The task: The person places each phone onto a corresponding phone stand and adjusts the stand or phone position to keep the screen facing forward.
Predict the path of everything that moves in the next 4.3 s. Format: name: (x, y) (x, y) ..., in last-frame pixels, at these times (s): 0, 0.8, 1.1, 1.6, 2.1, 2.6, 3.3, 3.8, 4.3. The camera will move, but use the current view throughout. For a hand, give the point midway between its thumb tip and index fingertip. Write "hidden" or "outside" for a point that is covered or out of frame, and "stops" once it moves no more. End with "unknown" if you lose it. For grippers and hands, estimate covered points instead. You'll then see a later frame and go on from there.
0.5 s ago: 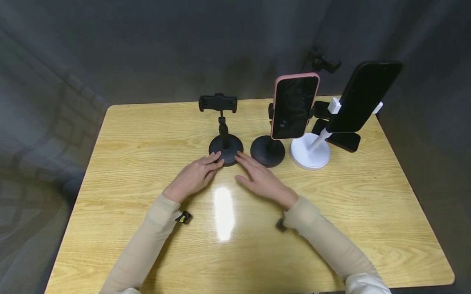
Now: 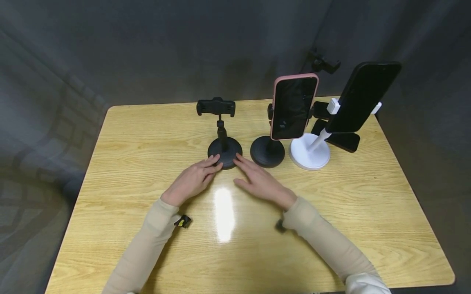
right hand: (236, 170) (250, 174) (265, 173) (288, 171) (307, 163) (319, 154) (335, 130) (333, 133) (331, 131)

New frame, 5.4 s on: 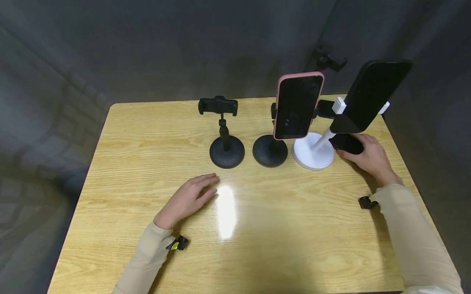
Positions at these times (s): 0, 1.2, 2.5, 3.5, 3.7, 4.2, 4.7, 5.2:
black smartphone: (344, 141) (334, 166) (273, 185) (253, 193) (252, 193) (252, 192) (251, 179) (252, 179)
left hand: (219, 186) (225, 189) (238, 183) (247, 190) (248, 191) (249, 198) (249, 194) (250, 192)
right hand: (351, 140) (336, 167) (273, 186) (251, 198) (249, 199) (250, 198) (271, 172) (270, 158)

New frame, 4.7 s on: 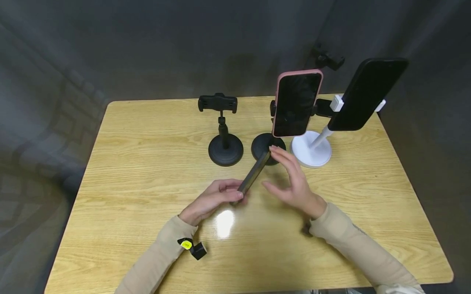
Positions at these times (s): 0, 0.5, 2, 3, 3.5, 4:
left hand: (248, 192) (249, 189) (247, 188) (218, 141) (199, 115) (199, 94)
right hand: (270, 169) (269, 156) (255, 157) (256, 164) (255, 166) (253, 168)

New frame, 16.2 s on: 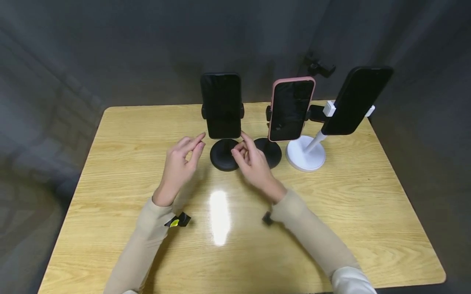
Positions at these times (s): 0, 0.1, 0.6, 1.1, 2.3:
left hand: (204, 138) (205, 147) (203, 168) (203, 175) (204, 147)
right hand: (238, 142) (238, 145) (244, 160) (262, 166) (283, 132)

